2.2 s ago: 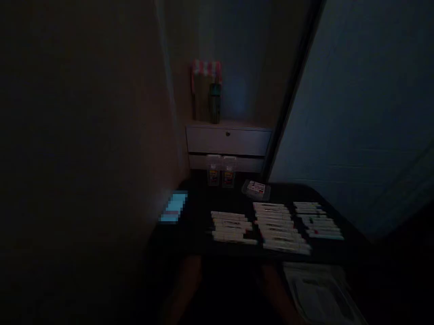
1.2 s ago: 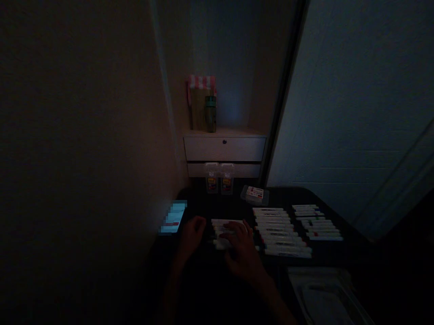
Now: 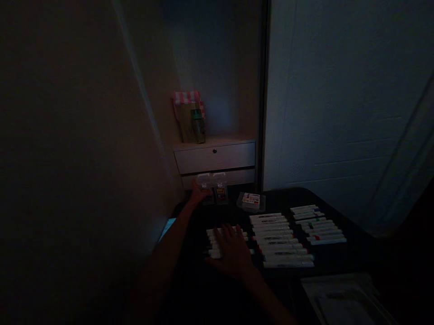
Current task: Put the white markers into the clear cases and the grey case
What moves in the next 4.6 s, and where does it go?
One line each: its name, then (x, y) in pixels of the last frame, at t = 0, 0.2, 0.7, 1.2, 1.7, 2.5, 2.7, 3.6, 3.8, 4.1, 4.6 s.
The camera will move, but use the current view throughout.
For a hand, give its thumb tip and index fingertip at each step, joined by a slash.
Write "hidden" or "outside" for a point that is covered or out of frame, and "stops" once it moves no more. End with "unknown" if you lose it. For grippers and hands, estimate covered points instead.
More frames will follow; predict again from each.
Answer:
clear plastic case with hinged lid: (205, 189) (206, 189) (183, 214) (171, 251) (176, 250) (180, 251) stops
white marker with blue end: (208, 269) (208, 269) (208, 269) (208, 269) (208, 269) (208, 269) (208, 269) (220, 263) (219, 265) (216, 259) (215, 232)
left hand: (212, 193)/(200, 179) (210, 190)/(199, 181) (190, 215)/(176, 205) (179, 256)/(168, 242) (188, 264)/(177, 249) (190, 268)/(182, 247) (189, 270)/(183, 248) stops
right hand: (205, 261)/(214, 230) (205, 261)/(214, 230) (205, 262)/(214, 232) (204, 255)/(209, 234) (204, 241)/(203, 229) (179, 207)/(178, 220) (182, 221)/(182, 231) (220, 267)/(213, 261) (218, 265)/(213, 259) (215, 257)/(211, 252) (228, 210)/(232, 212)

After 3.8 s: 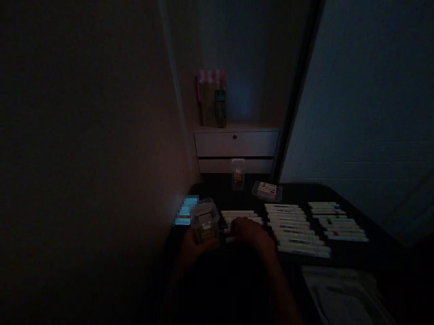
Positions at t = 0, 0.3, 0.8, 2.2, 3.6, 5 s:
white marker with blue end: (243, 238) (242, 233) (249, 208) (239, 196) (220, 201) hidden
right hand: (237, 240)/(233, 234) (236, 232)/(232, 228) (257, 192)/(259, 195) (239, 190)/(240, 193) (227, 192)/(225, 181) (232, 211)/(229, 211)

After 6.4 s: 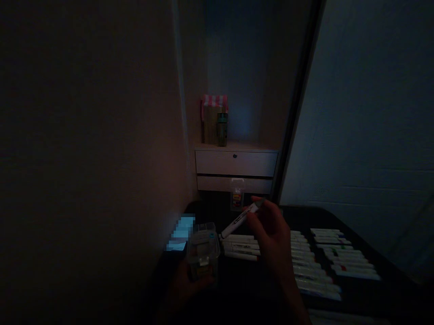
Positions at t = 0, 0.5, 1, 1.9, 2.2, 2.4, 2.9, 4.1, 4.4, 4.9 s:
white marker: (240, 220) (211, 241) (209, 244) hidden hidden hidden hidden hidden hidden hidden
white marker: (241, 256) (241, 256) (241, 256) (241, 256) (241, 256) (240, 257) (242, 261) (208, 263) (203, 259) (202, 259)
right hand: (247, 212)/(252, 201) (207, 235)/(206, 228) (210, 243)/(206, 231) (229, 222)/(226, 220) (240, 254)/(234, 250) (240, 258)/(233, 250) (237, 257)/(233, 252) (200, 243)/(199, 234) (195, 246)/(195, 238) (194, 248)/(194, 242)

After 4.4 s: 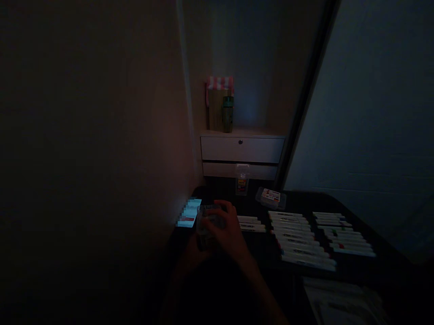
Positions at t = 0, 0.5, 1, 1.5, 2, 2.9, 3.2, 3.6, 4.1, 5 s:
white marker with teal end: (248, 230) (248, 230) (248, 230) (248, 230) (246, 231) (237, 227) (240, 210) (244, 199) (241, 205) (220, 220)
right hand: (204, 220)/(204, 214) (203, 222)/(203, 217) (206, 218)/(206, 212) (239, 223)/(234, 217) (237, 234)/(230, 228) (233, 212)/(230, 204) (245, 203)/(244, 193) (257, 198)/(261, 189) (254, 201)/(258, 190) (223, 217)/(215, 202)

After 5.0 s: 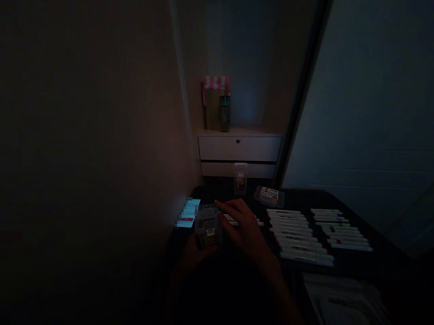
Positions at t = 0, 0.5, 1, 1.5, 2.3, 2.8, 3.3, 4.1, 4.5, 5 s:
white marker with yellow end: (245, 224) (245, 224) (245, 224) (245, 224) (244, 229) (234, 221) (232, 216) (236, 195) (228, 205) (220, 213)
right hand: (221, 216)/(212, 201) (220, 218)/(211, 214) (223, 210)/(216, 208) (231, 220)/(225, 219) (234, 233)/(228, 226) (228, 213)/(226, 208) (235, 205)/(233, 197) (255, 196)/(259, 187) (243, 200)/(246, 188) (224, 208)/(219, 197)

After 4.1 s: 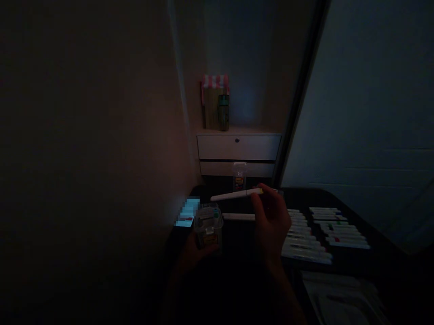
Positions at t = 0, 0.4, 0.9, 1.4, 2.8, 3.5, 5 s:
white marker with yellow end: (237, 194) (228, 204) (221, 212) (218, 220) (218, 223) (217, 223) hidden
white marker: (240, 218) (240, 218) (240, 218) (240, 218) (241, 218) (241, 224) (227, 205)
right hand: (255, 195)/(259, 186) (243, 199)/(246, 187) (224, 207)/(219, 196) (219, 216)/(211, 209) (237, 224)/(232, 217) (238, 228)/(232, 220) (236, 204)/(247, 190)

